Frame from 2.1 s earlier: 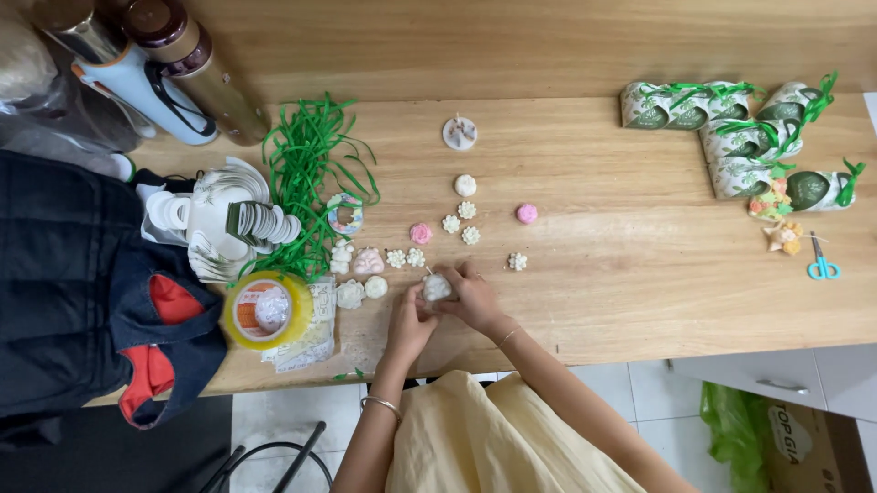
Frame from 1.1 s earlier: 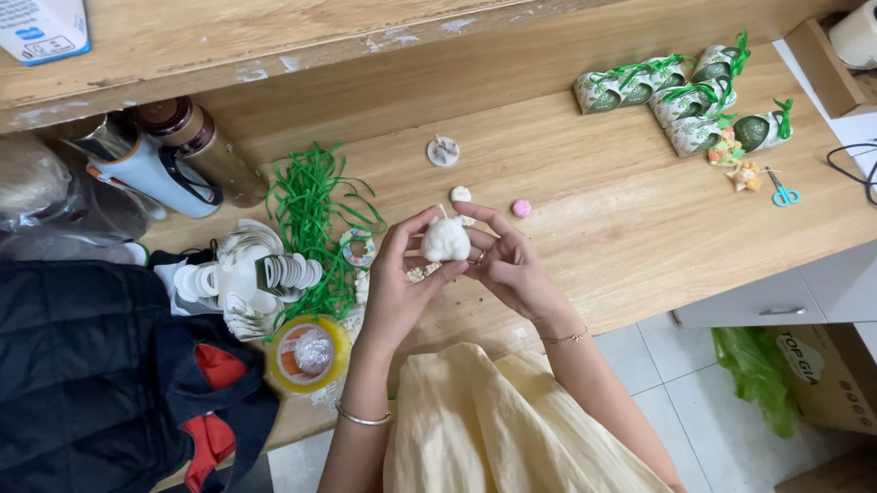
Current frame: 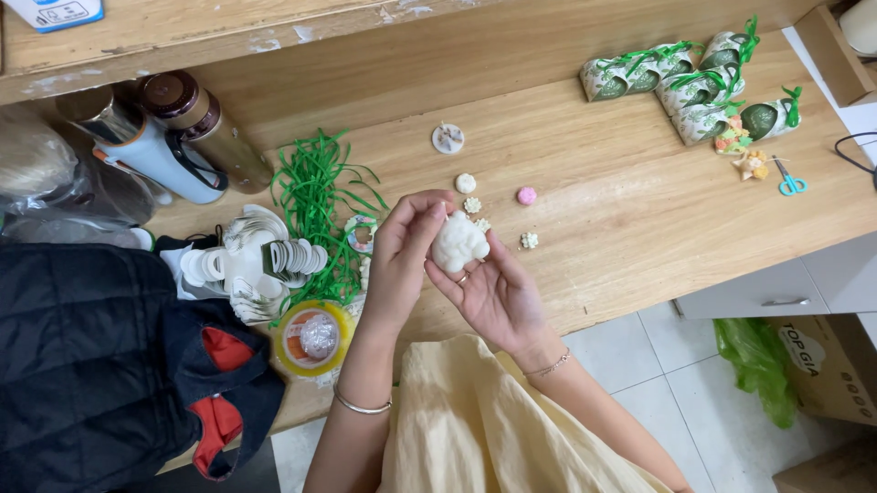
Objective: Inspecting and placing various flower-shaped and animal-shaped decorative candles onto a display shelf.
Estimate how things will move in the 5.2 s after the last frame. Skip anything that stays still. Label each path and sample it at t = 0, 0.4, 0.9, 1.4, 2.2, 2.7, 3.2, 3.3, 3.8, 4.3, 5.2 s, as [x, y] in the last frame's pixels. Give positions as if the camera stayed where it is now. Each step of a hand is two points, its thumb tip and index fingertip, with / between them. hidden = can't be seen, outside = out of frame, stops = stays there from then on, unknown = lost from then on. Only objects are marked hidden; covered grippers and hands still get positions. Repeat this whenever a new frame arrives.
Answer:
white animal-shaped candle: [459, 242] [463, 252] [471, 240] [461, 229] [464, 270] [465, 428] outside outside outside outside outside
left hand: [436, 210]/[450, 204] [441, 221]/[453, 209] [481, 269]/[442, 213] [465, 256]/[440, 208] [438, 295]/[444, 250] [442, 444]/[435, 403] outside outside outside outside outside
right hand: [496, 233]/[453, 220] [500, 245]/[457, 233] [504, 237]/[466, 208] [515, 235]/[466, 210] [554, 271]/[528, 204] [505, 361]/[464, 321] outside outside outside outside outside

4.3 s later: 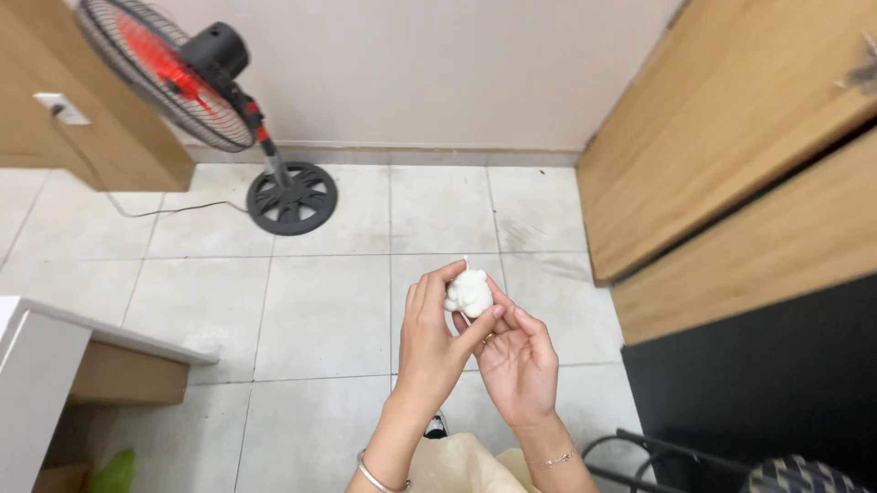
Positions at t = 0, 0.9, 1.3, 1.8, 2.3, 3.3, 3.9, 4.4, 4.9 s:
white animal-shaped candle: [469, 293] [193, 242] [1, 210] outside outside outside outside outside outside
left hand: [494, 312]/[461, 266] [211, 249]/[153, 222] [11, 214]/outside outside outside outside outside outside outside
right hand: [521, 308]/[482, 280] [246, 218]/[208, 229] [67, 177]/[27, 194] outside outside outside outside outside outside

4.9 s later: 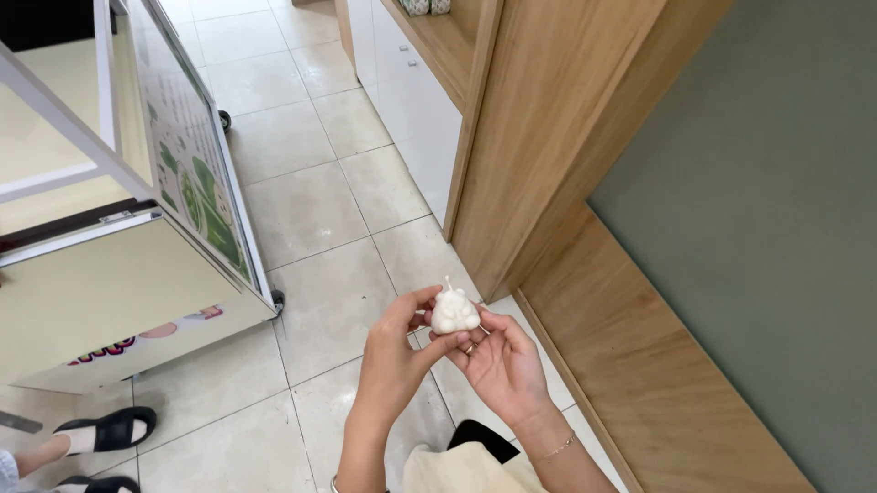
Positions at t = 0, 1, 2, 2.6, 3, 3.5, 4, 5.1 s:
white animal-shaped candle: [454, 312] [405, 48] outside outside outside outside outside outside
left hand: [460, 335]/[439, 289] [406, 18]/outside outside outside outside outside outside outside
right hand: [491, 312]/[461, 301] [429, 11]/[403, 20] outside outside outside outside outside outside

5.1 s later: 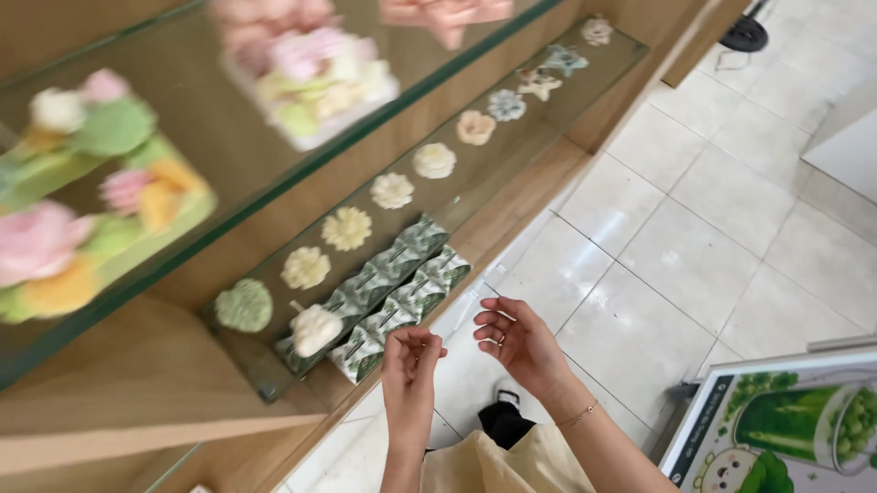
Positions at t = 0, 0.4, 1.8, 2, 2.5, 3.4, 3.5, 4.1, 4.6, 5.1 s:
left hand: [433, 341]/[428, 336] [567, 290]/[553, 278] outside outside outside outside outside outside outside outside
right hand: [505, 302]/[486, 309] [671, 279]/[649, 278] outside outside outside outside outside outside outside outside

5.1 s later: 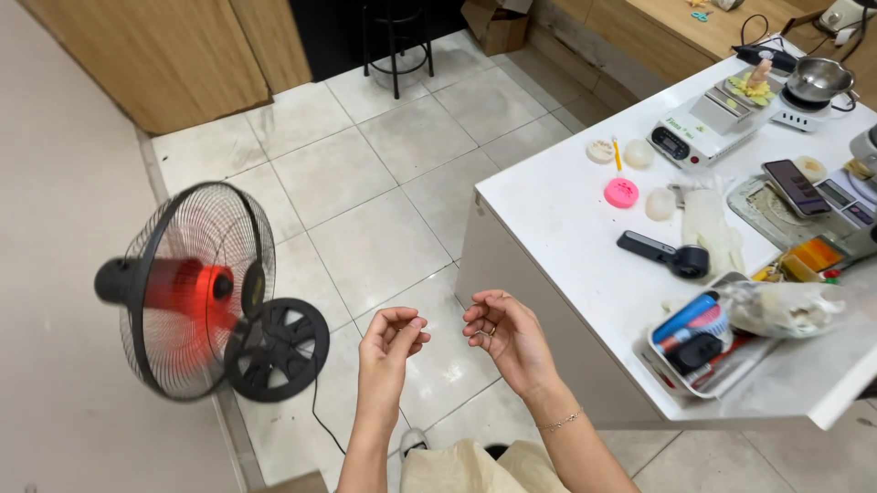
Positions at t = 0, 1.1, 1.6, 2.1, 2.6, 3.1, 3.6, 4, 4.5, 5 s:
left hand: [416, 322]/[416, 317] [388, 47]/[390, 49] outside outside outside outside outside outside outside outside
right hand: [494, 299]/[479, 302] [447, 45]/[437, 48] outside outside outside outside outside outside outside outside

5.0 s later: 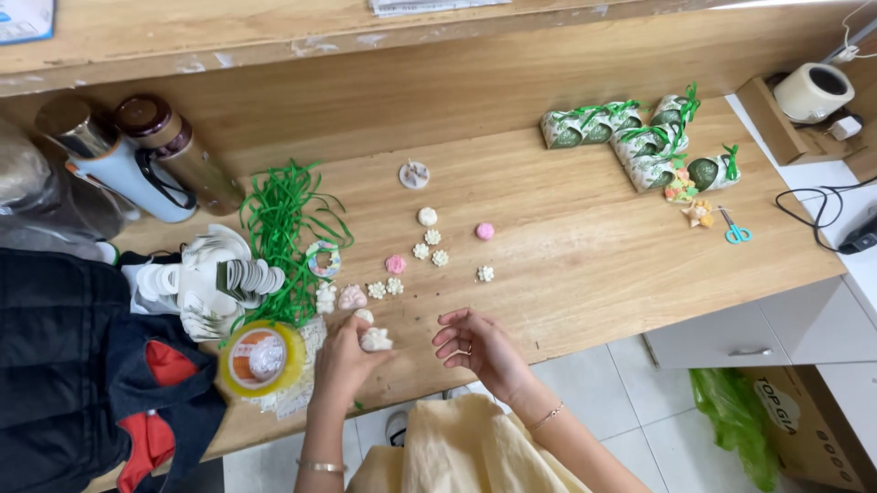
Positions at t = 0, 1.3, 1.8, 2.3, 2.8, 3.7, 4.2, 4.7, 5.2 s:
white rose-shaped candle: [374, 340] [428, 271] [421, 255] [426, 249] [415, 253] [428, 275] [409, 300] [380, 408] outside
left hand: [389, 354]/[368, 325] [451, 289]/[418, 251] [408, 266]/[397, 238] [403, 262]/[406, 236] [385, 269]/[385, 239] [413, 295]/[398, 252] [402, 317]/[380, 276] [419, 417]/[341, 410] outside
right hand: [464, 318]/[446, 322] [490, 265]/[444, 259] [497, 272]/[444, 250] [470, 304]/[455, 241] [433, 352]/[478, 267] [488, 316]/[465, 261] [460, 290]/[400, 282] [434, 347]/[361, 378] outside

